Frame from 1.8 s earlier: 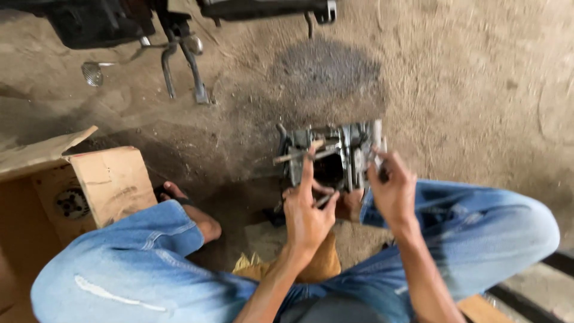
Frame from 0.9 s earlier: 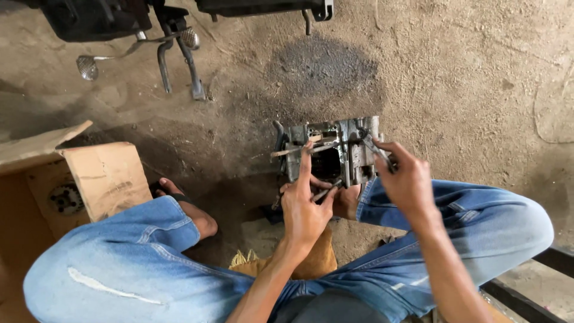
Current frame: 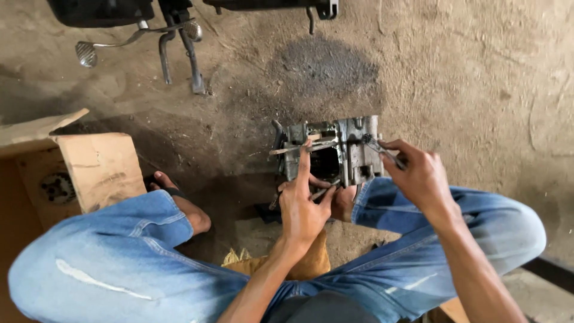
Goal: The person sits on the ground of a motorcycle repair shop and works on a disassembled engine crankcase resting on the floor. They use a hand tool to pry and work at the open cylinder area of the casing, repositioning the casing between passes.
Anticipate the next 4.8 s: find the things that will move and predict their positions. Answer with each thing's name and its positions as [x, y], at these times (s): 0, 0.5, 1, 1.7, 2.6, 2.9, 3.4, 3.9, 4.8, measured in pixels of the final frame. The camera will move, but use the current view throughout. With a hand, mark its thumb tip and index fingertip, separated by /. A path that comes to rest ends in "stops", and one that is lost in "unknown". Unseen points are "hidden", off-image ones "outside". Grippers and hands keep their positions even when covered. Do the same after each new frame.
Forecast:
small cleaning brush: [386, 153] [370, 152] [361, 152] [363, 143] [364, 166] [361, 156] [359, 147] [365, 140] [358, 156]
right hand: [378, 155]/[379, 139] [367, 154]/[369, 140] [360, 158]/[360, 142] [360, 148]/[361, 134] [355, 166]/[357, 152] [354, 153]/[357, 136] [354, 151]/[357, 138] [360, 148]/[366, 130] [351, 158]/[354, 140]

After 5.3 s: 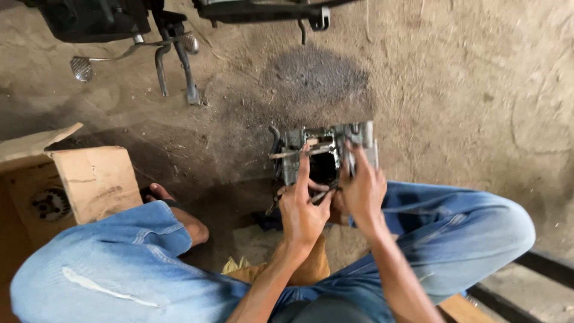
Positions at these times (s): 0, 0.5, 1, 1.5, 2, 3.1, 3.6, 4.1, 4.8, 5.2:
small cleaning brush: [350, 160] [363, 166] [359, 150] [361, 160] [355, 163] [355, 160] [359, 171] [357, 173] [361, 173] [371, 160]
right hand: [347, 155]/[350, 134] [364, 173]/[363, 153] [357, 158]/[361, 142] [357, 167]/[361, 150] [354, 164]/[356, 148] [353, 161]/[357, 147] [357, 177]/[358, 163] [352, 181]/[354, 165] [360, 175]/[363, 165] [366, 162]/[370, 159]

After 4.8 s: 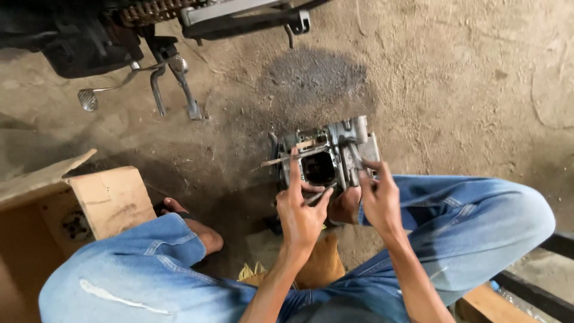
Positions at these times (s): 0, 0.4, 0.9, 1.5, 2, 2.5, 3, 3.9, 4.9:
small cleaning brush: [362, 167] [373, 152] [352, 141] [369, 159] [345, 150] [349, 161] [347, 154] [341, 145] [358, 184]
left hand: [331, 187]/[292, 148] [331, 187]/[291, 146] [333, 188]/[295, 146] [329, 186]/[289, 146] [327, 184]/[285, 147] [327, 185]/[286, 144] [327, 184]/[286, 145] [328, 183]/[288, 144] [320, 182]/[279, 144]
right hand: [361, 168]/[364, 158] [367, 154]/[371, 151] [349, 147]/[353, 132] [365, 165]/[367, 153] [343, 158]/[342, 138] [347, 166]/[346, 147] [346, 161]/[343, 142] [339, 149]/[341, 129] [356, 189]/[357, 173]

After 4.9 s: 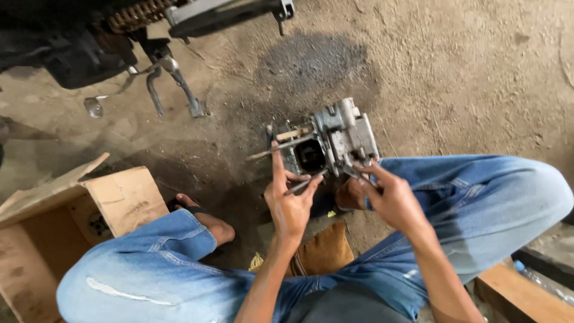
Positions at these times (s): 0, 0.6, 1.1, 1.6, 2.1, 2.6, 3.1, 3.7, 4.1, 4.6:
grey metal engine crankcase: [326, 143] [325, 143] [328, 149] [329, 144] [323, 146] [325, 145] [319, 139] [315, 137] [313, 136] [308, 134]
small cleaning brush: [361, 176] [348, 165] [347, 187] [347, 189] [347, 183] [360, 181] [362, 178] [345, 179] [349, 176] [340, 178]
left hand: [318, 177]/[271, 142] [312, 177]/[266, 146] [309, 183]/[272, 145] [306, 177]/[276, 145] [301, 179]/[269, 149] [308, 181]/[261, 146] [296, 171]/[252, 146] [287, 170]/[247, 146] [286, 170]/[246, 147] [283, 171]/[243, 149]
right hand: [359, 181]/[360, 164] [351, 177]/[349, 158] [346, 199]/[346, 181] [344, 194]/[347, 176] [348, 192]/[349, 173] [364, 188]/[366, 174] [365, 184]/[365, 171] [345, 181]/[347, 169] [351, 176]/[353, 166] [342, 182]/[343, 171]

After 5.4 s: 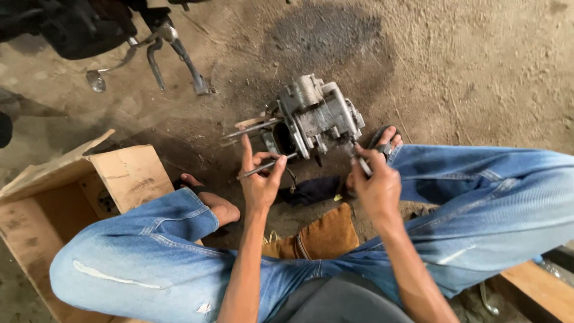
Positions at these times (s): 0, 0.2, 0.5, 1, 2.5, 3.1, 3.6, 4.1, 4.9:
small cleaning brush: [360, 160] [362, 159] [355, 161] [357, 160] [373, 161] [364, 159] [372, 158] [367, 157] [360, 159]
right hand: [352, 159]/[353, 148] [353, 161]/[356, 149] [350, 160]/[354, 146] [355, 163]/[359, 149] [371, 172]/[376, 152] [361, 172]/[355, 156] [366, 170]/[363, 153] [365, 167]/[362, 150] [361, 166]/[362, 148]

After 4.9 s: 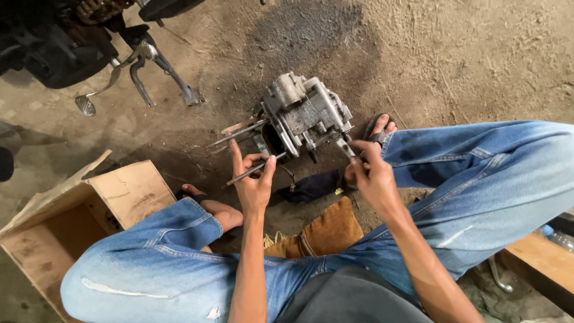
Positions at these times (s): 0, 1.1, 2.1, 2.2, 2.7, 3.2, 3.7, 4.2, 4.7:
small cleaning brush: [350, 153] [338, 169] [336, 147] [324, 143] [328, 164] [326, 179] [330, 179] [327, 168] [332, 163]
right hand: [351, 160]/[351, 142] [344, 173]/[338, 157] [334, 159]/[327, 143] [327, 146]/[320, 128] [333, 170]/[329, 153] [326, 192]/[321, 175] [327, 189]/[324, 175] [324, 172]/[328, 163] [327, 171]/[330, 162]

